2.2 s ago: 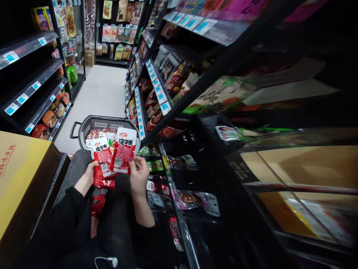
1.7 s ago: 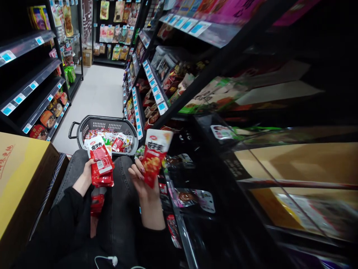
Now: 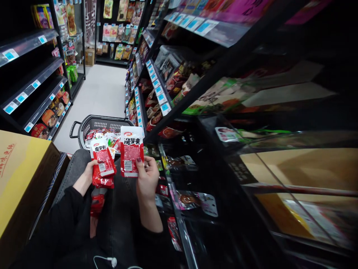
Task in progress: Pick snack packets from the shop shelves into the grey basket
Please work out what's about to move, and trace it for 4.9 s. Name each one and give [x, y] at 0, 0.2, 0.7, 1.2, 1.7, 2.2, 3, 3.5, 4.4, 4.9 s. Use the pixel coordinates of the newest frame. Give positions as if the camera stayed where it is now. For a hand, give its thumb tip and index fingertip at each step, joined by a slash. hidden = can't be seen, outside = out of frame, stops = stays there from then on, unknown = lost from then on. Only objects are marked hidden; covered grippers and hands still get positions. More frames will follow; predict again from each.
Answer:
red and white snack packet: [132, 151] [156, 159] [142, 153] [119, 144] hidden hidden hidden hidden hidden hidden
red and white snack packet: [102, 157] [102, 157] [101, 156] [100, 156] [109, 157] [125, 157] [141, 156] [115, 143] hidden hidden
red and white snack packet: hidden hidden hidden hidden hidden [103, 159] [103, 158] [104, 159] [114, 155] [126, 156]
right hand: [138, 157]/[140, 159] [145, 163]/[144, 162] [143, 160]/[147, 159] [116, 142]/[118, 145] [113, 159]/[117, 155] [131, 162]/[131, 160] [145, 160]/[148, 161] [114, 139]/[116, 142] [120, 158]/[122, 161] [134, 164]/[137, 167]

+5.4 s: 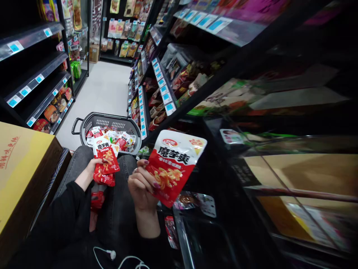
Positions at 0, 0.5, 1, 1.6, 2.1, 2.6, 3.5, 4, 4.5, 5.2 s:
red and white snack packet: [172, 166] [149, 150] [119, 139] hidden hidden hidden hidden hidden hidden hidden
red and white snack packet: [106, 155] [106, 154] [106, 157] [106, 154] [128, 153] [168, 160] [119, 142] hidden hidden hidden
red and white snack packet: hidden hidden hidden hidden [106, 164] [105, 164] [104, 160] [113, 158] [158, 164] [140, 156]
right hand: [149, 167]/[148, 164] [156, 158]/[158, 157] [116, 137]/[117, 139] [111, 161]/[117, 163] [140, 157]/[140, 157] [142, 162]/[141, 159] [116, 140]/[118, 143] [118, 157]/[121, 160] [146, 163]/[143, 164] [146, 161]/[146, 158]

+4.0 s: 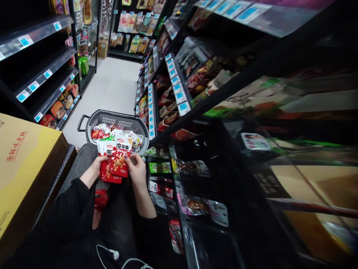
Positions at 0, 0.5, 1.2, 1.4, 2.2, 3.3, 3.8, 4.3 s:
red and white snack packet: [120, 158] [169, 167] [147, 157] hidden hidden hidden hidden hidden
red and white snack packet: hidden [110, 162] [111, 163] [112, 166] [114, 163] [171, 170] hidden hidden
red and white snack packet: hidden hidden hidden hidden hidden hidden [115, 169] [113, 162]
right hand: [125, 156]/[128, 159] [156, 165]/[152, 165] [154, 162]/[155, 159] unknown

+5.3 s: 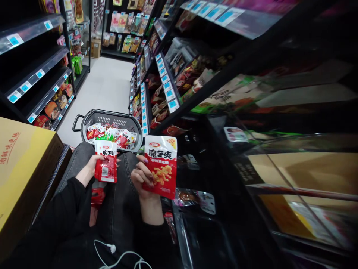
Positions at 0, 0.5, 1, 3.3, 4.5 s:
red and white snack packet: [160, 166] [136, 154] [119, 140] hidden hidden
red and white snack packet: hidden hidden hidden [105, 161] [133, 160]
right hand: [145, 160]/[144, 163] [141, 154]/[141, 153] unknown

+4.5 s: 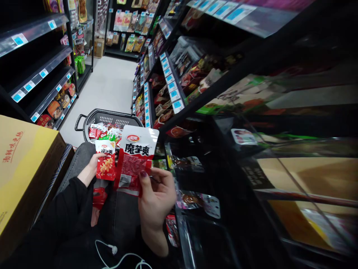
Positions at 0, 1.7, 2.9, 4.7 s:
red and white snack packet: [136, 161] [124, 139] hidden hidden
red and white snack packet: [106, 160] [102, 156] [127, 152] [122, 138]
left hand: [106, 156]/[114, 153] [102, 153]/[108, 147] [106, 151]/[111, 150] [105, 152]/[112, 150]
right hand: [142, 171]/[147, 171] [112, 136]/[115, 137] [136, 155]/[134, 156] [117, 137]/[117, 137]

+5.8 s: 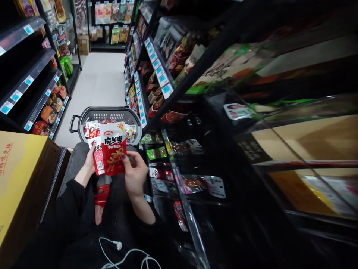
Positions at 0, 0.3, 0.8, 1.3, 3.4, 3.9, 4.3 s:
red and white snack packet: [114, 148] [146, 154] [123, 151] [104, 130] hidden hidden hidden
left hand: [96, 144]/[105, 144] [96, 144]/[109, 144] [97, 144]/[107, 143] [94, 145]/[112, 149] [105, 163]/[107, 162] [104, 165]/[105, 165] [106, 166]/[106, 167]
right hand: [123, 154]/[123, 154] [133, 160]/[130, 163] [135, 158]/[135, 157] [111, 132]/[111, 132] [133, 143]/[129, 142] unknown

